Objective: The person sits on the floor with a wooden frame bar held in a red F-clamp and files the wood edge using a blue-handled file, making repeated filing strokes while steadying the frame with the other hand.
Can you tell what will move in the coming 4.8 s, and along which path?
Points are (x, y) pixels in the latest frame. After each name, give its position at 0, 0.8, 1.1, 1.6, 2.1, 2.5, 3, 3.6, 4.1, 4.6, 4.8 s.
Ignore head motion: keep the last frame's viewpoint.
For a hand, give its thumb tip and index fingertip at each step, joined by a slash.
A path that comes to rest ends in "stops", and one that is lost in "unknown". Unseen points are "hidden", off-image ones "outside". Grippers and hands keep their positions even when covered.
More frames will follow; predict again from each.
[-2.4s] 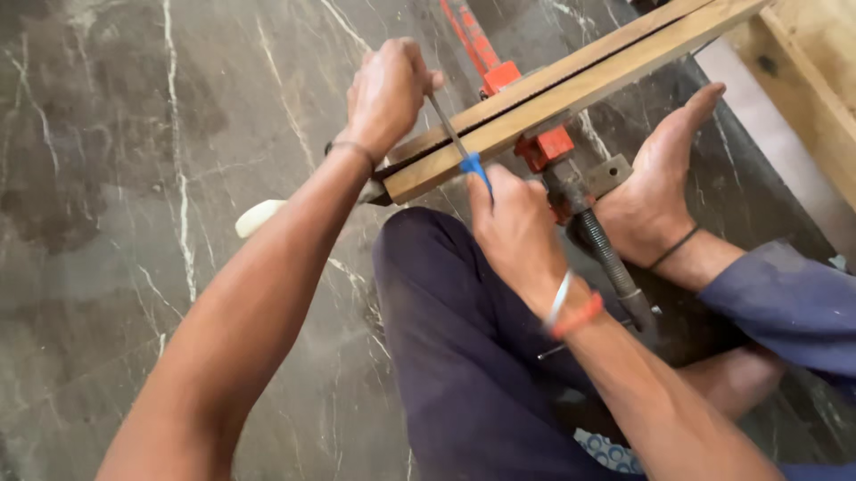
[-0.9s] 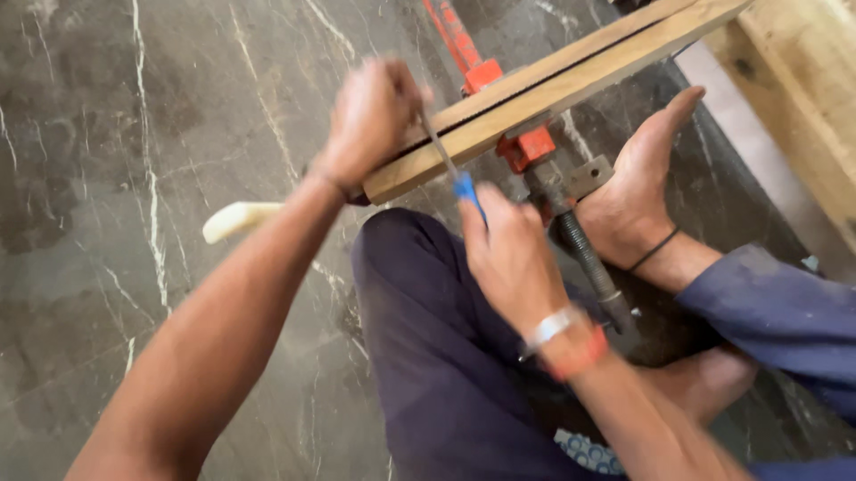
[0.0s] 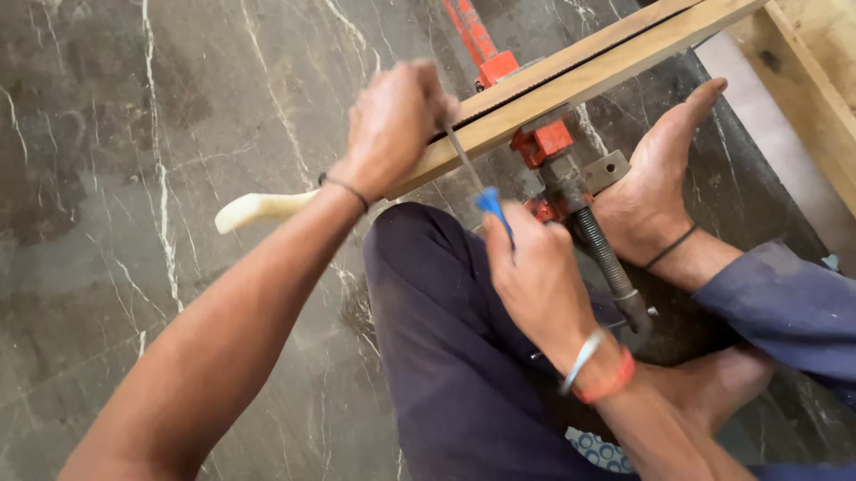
blue-handled metal file: (480, 188) (470, 137) (480, 150) (484, 190) (473, 175) (483, 193) (471, 126) (471, 162) (466, 158) (464, 153) (460, 140)
left hand: (445, 103)/(427, 108) (439, 52)/(415, 68) (447, 58)/(424, 74) (444, 106)/(428, 109) (438, 91)/(427, 103) (449, 106)/(423, 111) (436, 37)/(414, 56) (428, 78)/(425, 89) (438, 78)/(421, 91) (441, 66)/(423, 79) (437, 62)/(420, 78)
right hand: (494, 220)/(499, 233) (482, 163)/(486, 178) (491, 182)/(496, 191) (495, 219)/(502, 234) (481, 201)/(491, 219) (492, 218)/(500, 233) (485, 156)/(493, 178) (482, 184)/(488, 199) (478, 188)/(487, 206) (475, 184)/(484, 204) (471, 168)/(482, 190)

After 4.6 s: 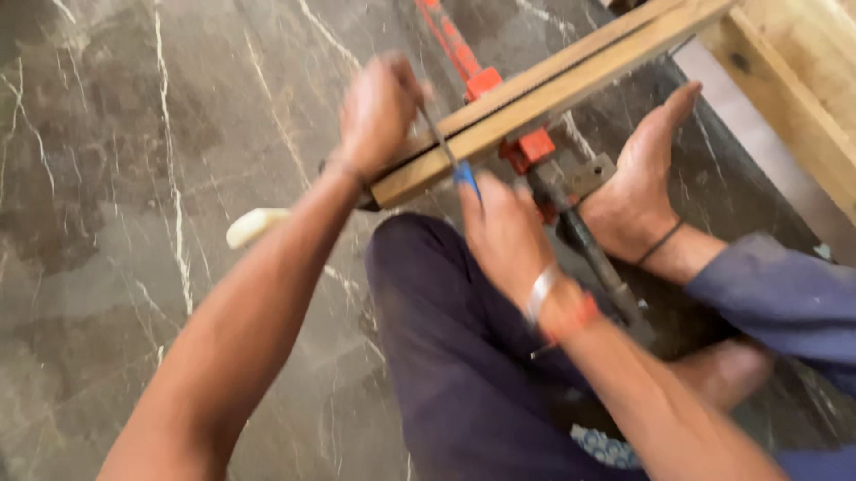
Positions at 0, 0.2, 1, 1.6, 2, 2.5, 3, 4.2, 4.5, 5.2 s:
blue-handled metal file: (455, 163) (451, 151) (448, 141) (448, 132) (452, 129) (450, 133) (475, 199) (441, 138) (454, 160) (460, 158)
left hand: (429, 83)/(413, 96) (425, 80)/(410, 96) (415, 70)/(409, 88) (417, 66)/(406, 86) (417, 60)/(412, 80) (411, 63)/(404, 83) (436, 111)/(416, 118) (416, 58)/(399, 70) (416, 83)/(411, 90) (426, 70)/(406, 88)
right hand: (466, 191)/(477, 209) (461, 176)/(474, 196) (460, 162)/(473, 183) (457, 150)/(468, 164) (460, 147)/(473, 163) (460, 151)/(475, 171) (486, 218)/(489, 228) (445, 155)/(459, 176) (463, 182)/(471, 200) (469, 180)/(470, 188)

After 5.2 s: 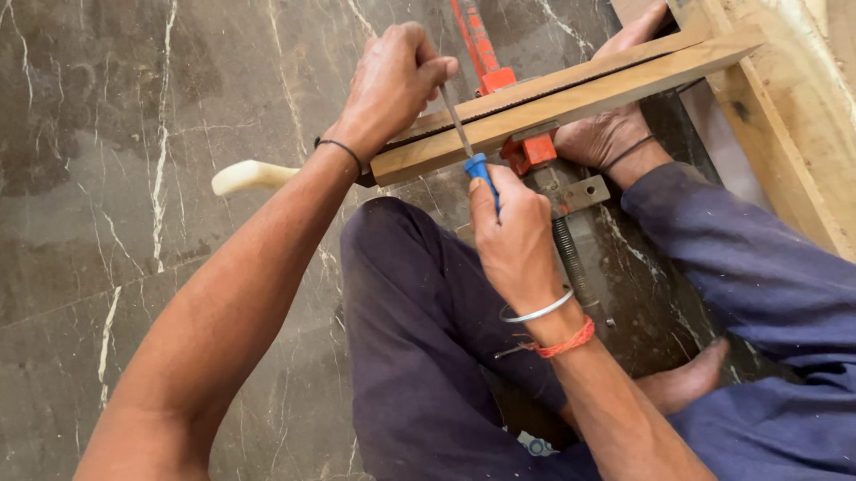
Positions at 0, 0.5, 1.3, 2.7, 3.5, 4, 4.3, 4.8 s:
blue-handled metal file: (471, 155) (470, 186) (462, 164) (463, 144) (465, 189) (466, 190) (449, 145) (459, 159)
left hand: (453, 62)/(430, 76) (448, 98)/(426, 101) (445, 76)/(424, 82) (444, 60)/(423, 77) (444, 104)/(420, 109) (443, 102)/(421, 105) (424, 62)/(419, 78) (446, 81)/(426, 94)
right hand: (477, 178)/(476, 187) (476, 205)/(476, 209) (466, 184)/(474, 200) (469, 166)/(476, 183) (471, 209)/(475, 221) (471, 206)/(477, 218) (453, 165)/(459, 181) (464, 179)/(472, 199)

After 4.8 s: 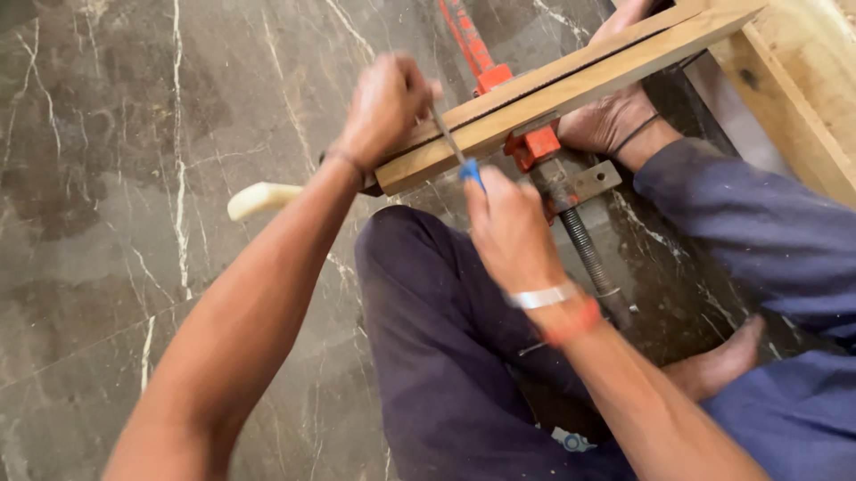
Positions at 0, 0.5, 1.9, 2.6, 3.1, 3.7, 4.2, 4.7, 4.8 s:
blue-handled metal file: (461, 159) (463, 148) (451, 132) (470, 184) (466, 177) (455, 145) (446, 127) (467, 156) (465, 160)
left hand: (441, 84)/(423, 99) (441, 71)/(420, 85) (429, 60)/(411, 75) (440, 100)/(420, 111) (434, 96)/(424, 108) (428, 64)/(409, 77) (426, 62)/(407, 80) (440, 73)/(421, 87) (438, 81)/(418, 94)
right hand: (467, 179)/(477, 198) (470, 165)/(480, 184) (458, 148)/(469, 165) (471, 200)/(482, 213) (472, 197)/(482, 214) (459, 160)/(471, 179) (448, 142)/(461, 164) (473, 180)/(481, 196) (473, 183)/(480, 199)

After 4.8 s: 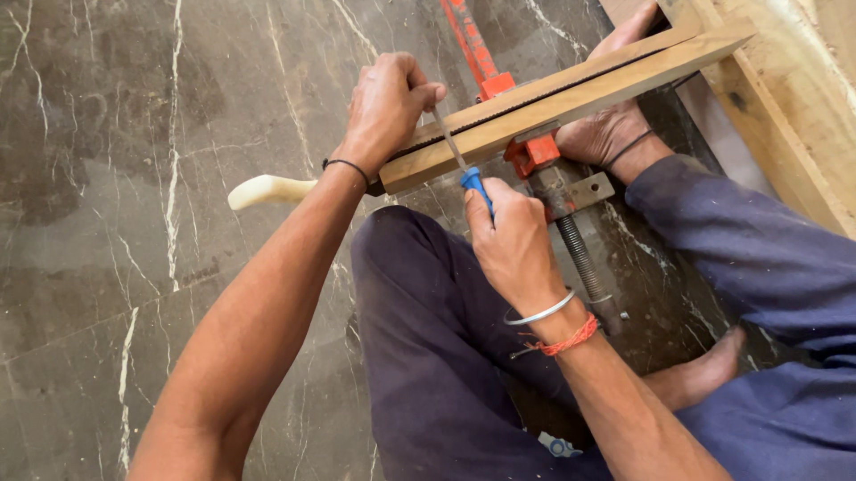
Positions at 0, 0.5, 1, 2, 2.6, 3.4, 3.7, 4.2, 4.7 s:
blue-handled metal file: (464, 166) (453, 150) (443, 136) (456, 155) (475, 200) (468, 162) (470, 168) (457, 142) (457, 141)
left hand: (440, 87)/(420, 98) (430, 70)/(410, 88) (425, 70)/(409, 85) (424, 65)/(419, 87) (450, 115)/(429, 122) (447, 84)/(430, 98) (446, 76)/(433, 89) (430, 62)/(418, 78) (434, 65)/(419, 84)
right hand: (472, 187)/(477, 203) (459, 170)/(468, 189) (450, 153)/(459, 172) (460, 173)/(470, 191) (479, 215)/(487, 230) (473, 182)/(482, 202) (473, 190)/(483, 212) (459, 157)/(469, 177) (462, 159)/(471, 181)

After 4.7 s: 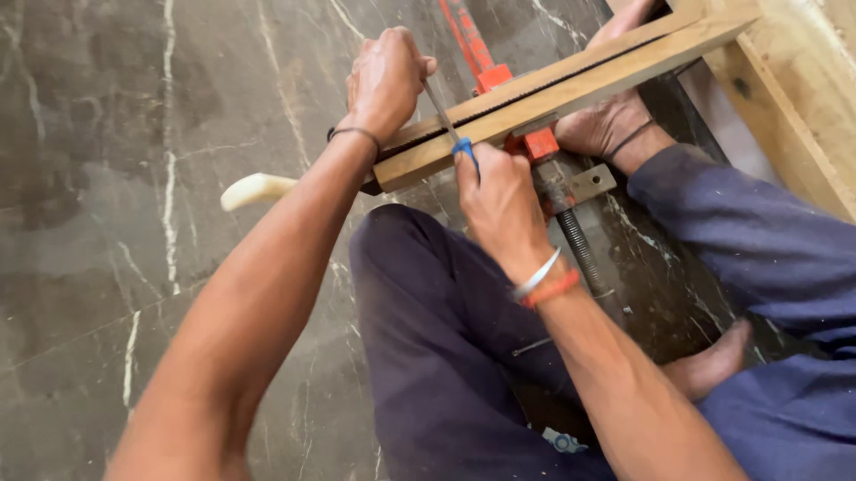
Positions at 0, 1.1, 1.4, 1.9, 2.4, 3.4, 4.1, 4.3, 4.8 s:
blue-handled metal file: (455, 135) (462, 136) (473, 145) (475, 180) (475, 184) (449, 142) (482, 194) (449, 131) (471, 155)
left hand: (429, 58)/(415, 78) (440, 57)/(421, 74) (449, 58)/(429, 74) (441, 99)/(426, 107) (443, 105)/(427, 111) (422, 69)/(413, 96) (446, 103)/(429, 111) (425, 60)/(411, 77) (447, 68)/(429, 85)
right hand: (459, 153)/(470, 176) (467, 150)/(477, 175) (482, 166)/(490, 191) (479, 195)/(488, 214) (479, 205)/(487, 220) (456, 157)/(468, 177) (486, 204)/(493, 222) (450, 140)/(462, 164) (478, 172)/(487, 192)

